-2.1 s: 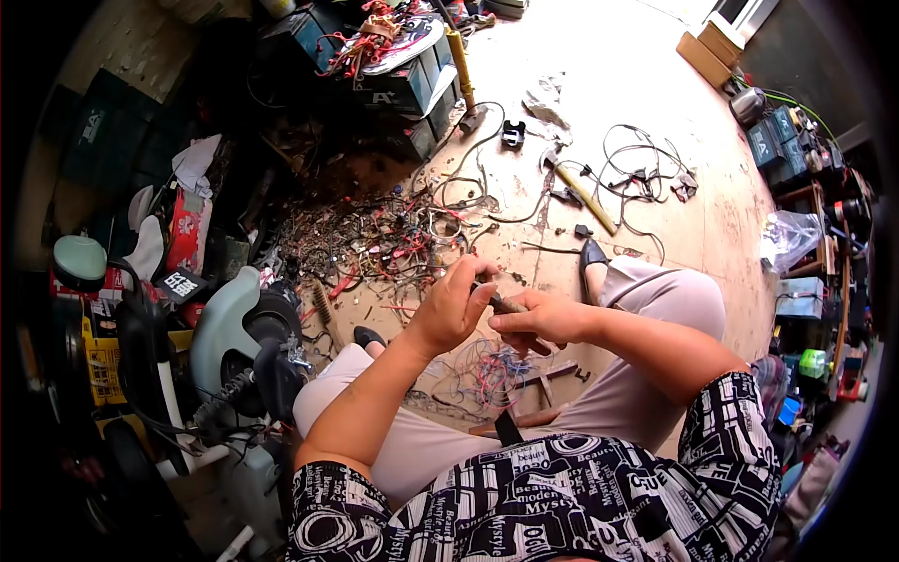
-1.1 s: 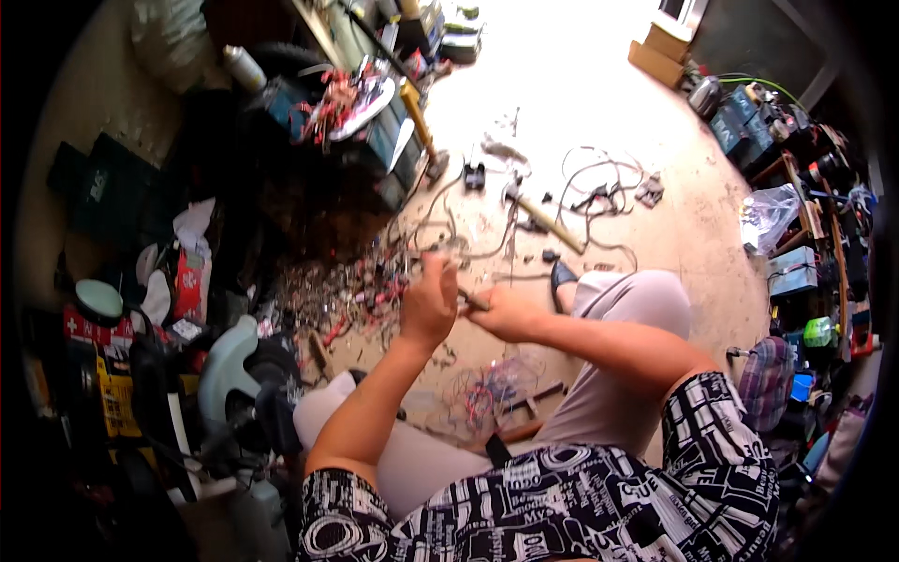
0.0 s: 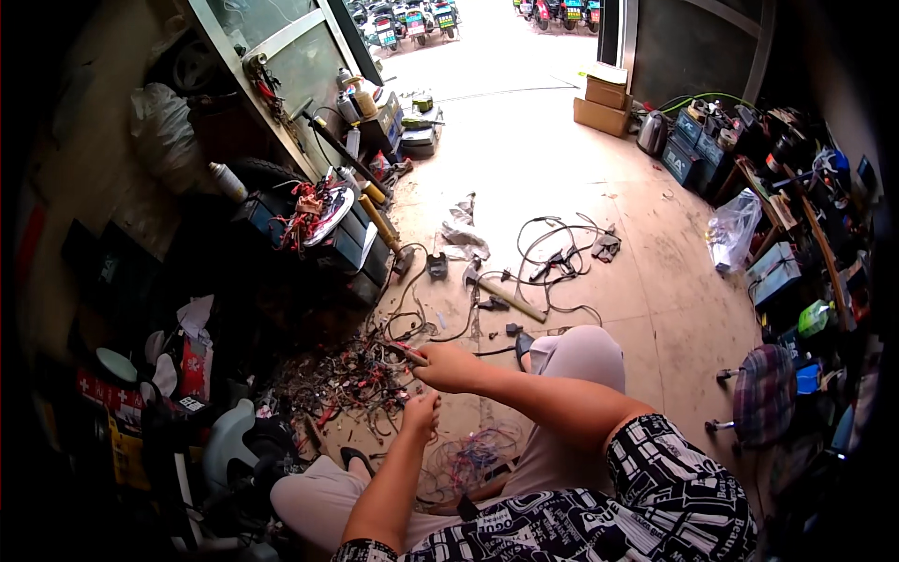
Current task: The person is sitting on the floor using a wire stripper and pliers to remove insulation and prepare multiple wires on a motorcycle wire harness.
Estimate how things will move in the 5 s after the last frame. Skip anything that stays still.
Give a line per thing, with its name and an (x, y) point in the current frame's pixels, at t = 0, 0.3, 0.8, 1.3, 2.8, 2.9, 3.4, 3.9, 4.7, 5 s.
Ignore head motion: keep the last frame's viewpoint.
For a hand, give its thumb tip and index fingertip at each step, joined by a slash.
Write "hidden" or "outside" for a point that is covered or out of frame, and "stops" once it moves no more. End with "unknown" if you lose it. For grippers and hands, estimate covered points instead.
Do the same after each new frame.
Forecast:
brown-handled cutting pliers: (410, 354) (434, 309) (464, 274) (460, 288) (404, 334) (402, 330) (403, 324) (406, 308) (388, 327) (385, 336)
wire bundle with small circuit board: hidden hidden hidden hidden (387, 379) (382, 369) (381, 358) (378, 353) (357, 350) (369, 362)
short thin wire strands: (433, 399) (439, 415) (448, 438) (466, 436) hidden hidden hidden hidden hidden hidden
left hand: (434, 386)/(436, 394) (426, 316)/(435, 320) (445, 434)/(444, 437) (465, 435)/(463, 434) (375, 382)/(399, 375) (368, 373)/(390, 367) (365, 358)/(382, 365) (362, 351)/(379, 363) (365, 356)/(360, 341) (377, 369)/(371, 362)
right hand: (417, 370)/(423, 367) (421, 318)/(439, 320) (442, 285)/(453, 290) (454, 299)/(453, 312) (390, 345)/(408, 357) (388, 340)/(407, 354) (387, 338)/(399, 344) (391, 313)/(401, 325) (368, 343)/(374, 334) (370, 356)/(383, 351)

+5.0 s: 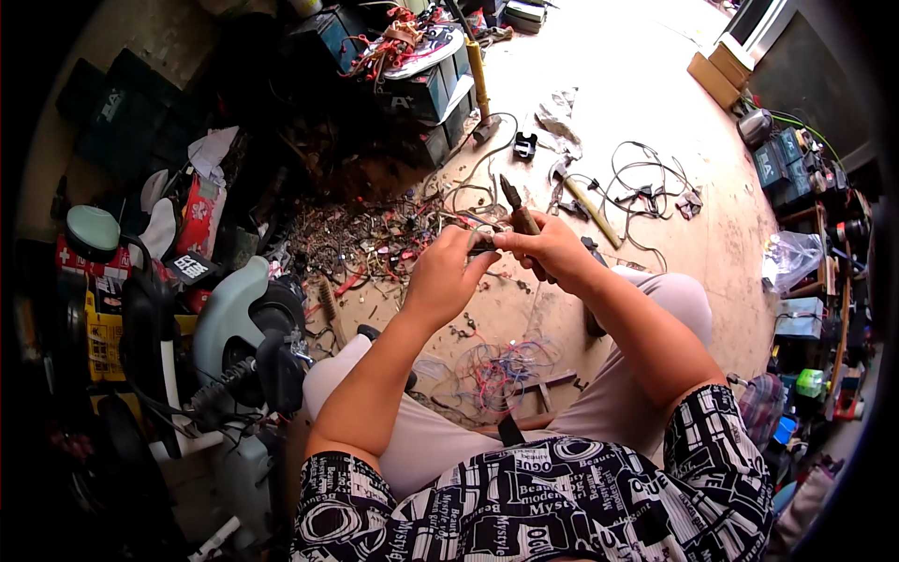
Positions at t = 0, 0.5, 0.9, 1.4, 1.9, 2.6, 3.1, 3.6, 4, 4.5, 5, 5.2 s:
brown-handled cutting pliers: (521, 218) (520, 219) (511, 251) (519, 241) (511, 252) (534, 210) (525, 216) (502, 253) (501, 267) (499, 270) (495, 274) (495, 277)
wire bundle with small circuit board: (483, 244) (491, 252) (486, 286) (492, 286) (485, 286) (483, 228) (478, 223) (438, 218) (458, 222) (468, 228) (473, 241) (472, 242)
left hand: (493, 257)/(481, 244) (493, 265)/(477, 277) (485, 299)/(490, 317) (492, 302)/(484, 307) (482, 300)/(482, 288) (459, 235)/(455, 231) (484, 238)/(487, 233) (437, 223)/(445, 220) (455, 234)/(460, 227) (456, 243)/(460, 230) (462, 255)/(467, 243) (462, 257)/(467, 247)
right hand: (498, 240)/(505, 235) (497, 234)/(512, 251) (494, 282)/(501, 284) (499, 263)/(516, 282) (492, 271)/(509, 286) (505, 225)/(512, 214) (495, 234)/(501, 213) (503, 267)/(484, 271) (503, 280)/(483, 293) (502, 286)/(496, 308) (495, 283)/(485, 314) (487, 288)/(501, 322)

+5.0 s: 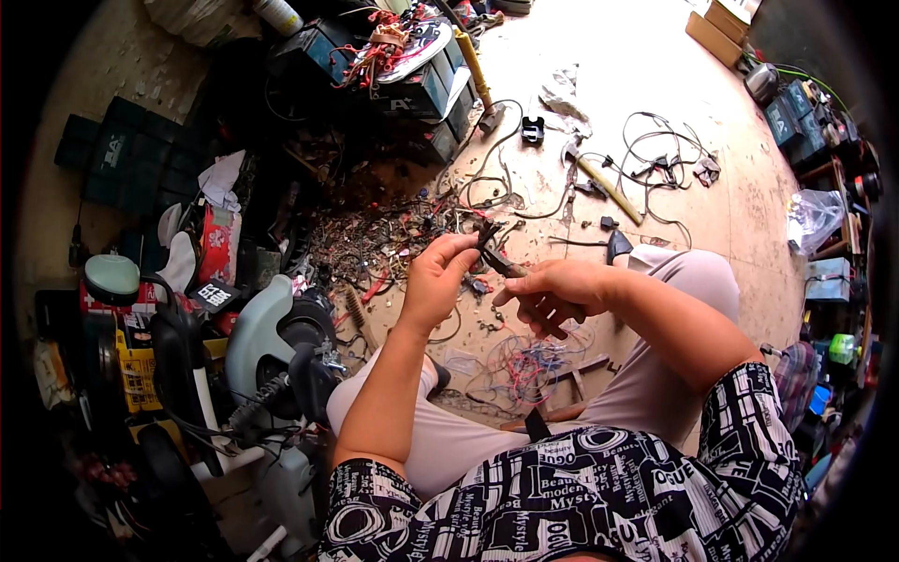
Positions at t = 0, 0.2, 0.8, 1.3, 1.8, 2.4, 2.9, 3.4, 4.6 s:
brown-handled cutting pliers: (508, 270) (509, 273) (521, 265) (527, 225) (621, 165) (527, 218) (527, 217) (534, 216) (542, 209)
wire bundle with small circuit board: (483, 237) (483, 239) (483, 253) (504, 236) (485, 244) (489, 215) (493, 224) (489, 224) (513, 236)
left hand: (474, 253)/(478, 240) (474, 256)/(478, 244) (474, 246)/(485, 253) (489, 242)/(498, 242) (485, 249)/(489, 239) (486, 225)/(488, 217) (481, 219)/(484, 220) (477, 223)/(478, 221) (505, 240)/(513, 247)
right hand: (509, 279)/(504, 311) (503, 284)/(521, 317) (519, 280)/(525, 282) (509, 245)/(516, 247) (590, 161)/(589, 169) (503, 237)/(514, 238) (512, 234)/(508, 245) (515, 230)/(514, 235) (519, 226)/(527, 228)

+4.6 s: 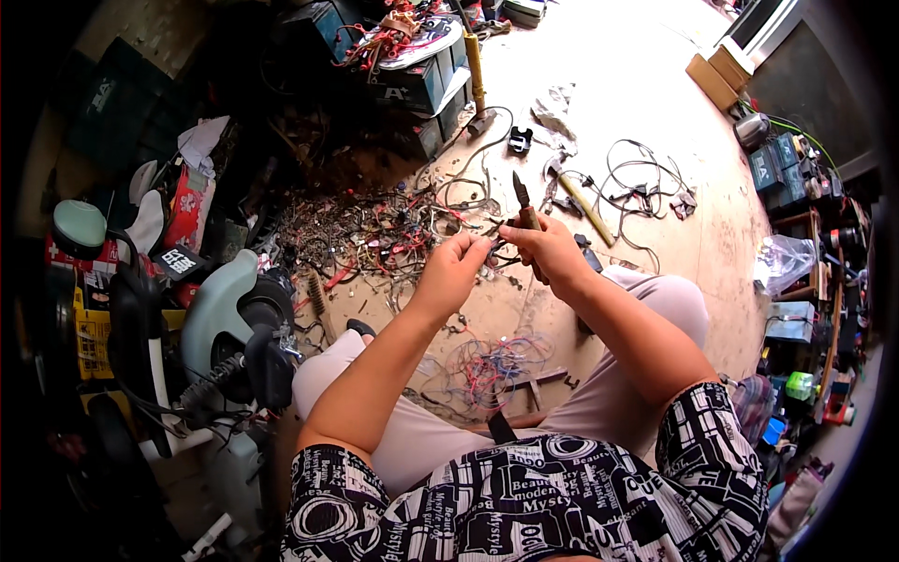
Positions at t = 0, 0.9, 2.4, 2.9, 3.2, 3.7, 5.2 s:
brown-handled cutting pliers: (528, 216) (524, 218) (490, 184) (507, 185) (496, 183) (497, 179) (527, 184)
wire bundle with small circuit board: (496, 239) (479, 235) (462, 189) (475, 196) (468, 179) (476, 186) (496, 190)
left hand: (489, 242)/(495, 250) (481, 244)/(481, 245) (471, 207)/(469, 223) (482, 213)/(482, 225) (474, 204)/(474, 213) (480, 205)/(477, 221) (489, 213)/(494, 219)
right hand: (504, 230)/(511, 233) (498, 229)/(504, 238) (466, 188)/(474, 201) (478, 188)/(481, 198) (470, 187)/(479, 203) (476, 186)/(478, 198) (509, 181)/(512, 198)

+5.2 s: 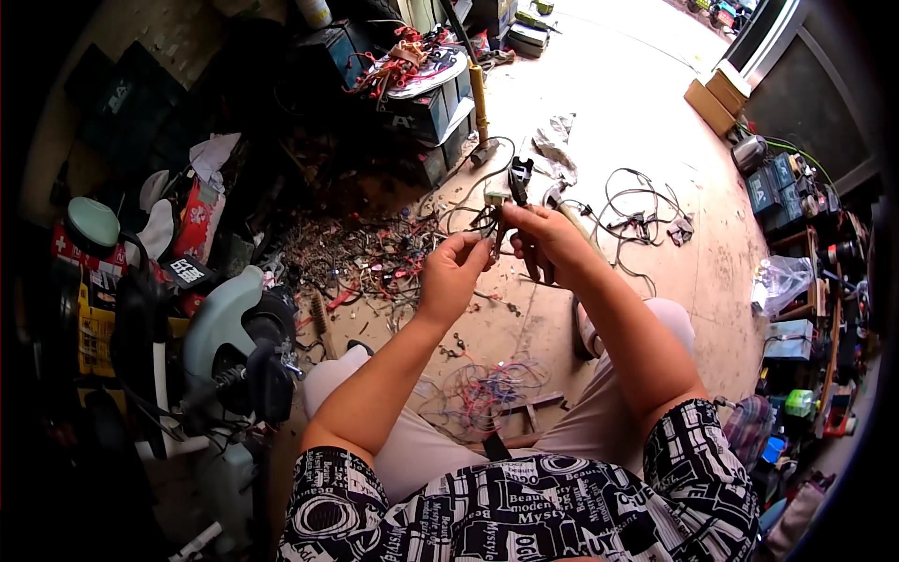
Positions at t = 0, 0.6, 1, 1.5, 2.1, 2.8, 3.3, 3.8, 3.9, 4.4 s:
brown-handled cutting pliers: (524, 214) (518, 228) (513, 233) (583, 190) (508, 244) (517, 238) (561, 186) (514, 241) (513, 247) (516, 228)
wire bundle with small circuit board: (494, 219) (489, 246) (488, 252) (551, 198) (489, 266) (498, 261) (526, 198) (492, 272) (496, 274) (486, 261)
left hand: (488, 241)/(492, 247) (474, 251)/(475, 263) (492, 261)/(484, 276) (462, 268)/(472, 280) (480, 266)/(479, 257) (492, 271)/(482, 279) (478, 281)/(483, 297) (477, 270)/(485, 270) (484, 272)/(491, 271) (475, 267)/(475, 285)
right hand: (507, 211)/(509, 227) (503, 217)/(504, 244) (487, 234)/(501, 254) (558, 170)/(566, 199) (487, 232)/(504, 263) (490, 240)/(508, 258) (541, 169)/(545, 193) (497, 243)/(505, 263) (494, 248)/(506, 265) (491, 233)/(506, 253)

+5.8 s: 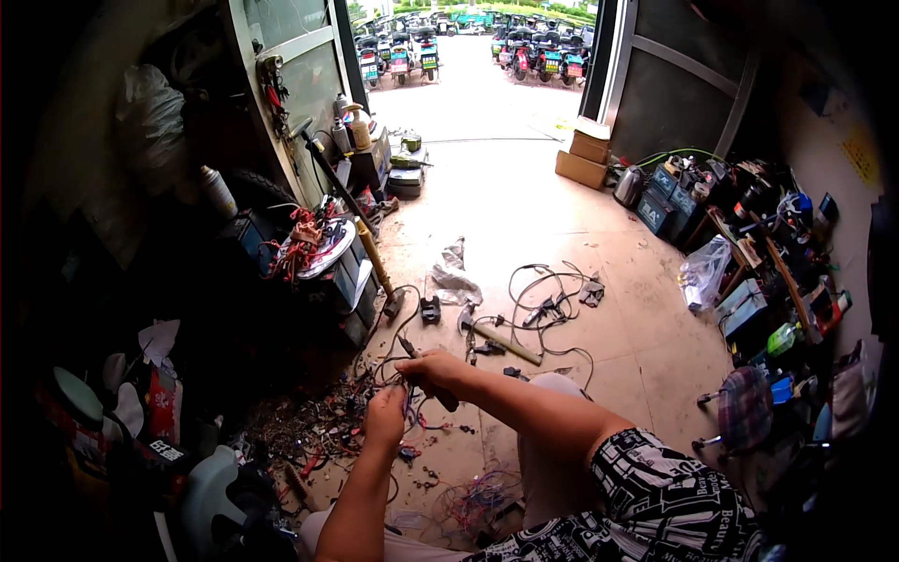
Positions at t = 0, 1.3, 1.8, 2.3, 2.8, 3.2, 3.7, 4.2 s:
brown-handled cutting pliers: (420, 365) (419, 335) (442, 330) (485, 340) (449, 353) (437, 372) (431, 385) (416, 391)
wire bundle with small circuit board: (412, 393) (423, 372) (427, 363) (458, 348) (436, 383) (407, 390) (365, 384) (373, 381)
left hand: (401, 386)/(410, 395) (422, 385)/(430, 385) (431, 393)/(435, 401) (410, 454)/(412, 454) (386, 373)/(388, 361) (420, 395)/(411, 388) (376, 383)/(377, 387) (376, 385)/(384, 387)
right hand: (400, 360)/(416, 373) (422, 339)/(414, 354) (432, 325)/(442, 344) (465, 318)/(463, 332) (433, 357)/(446, 365) (416, 376)/(427, 381) (425, 371)/(414, 378) (420, 407)/(415, 411)

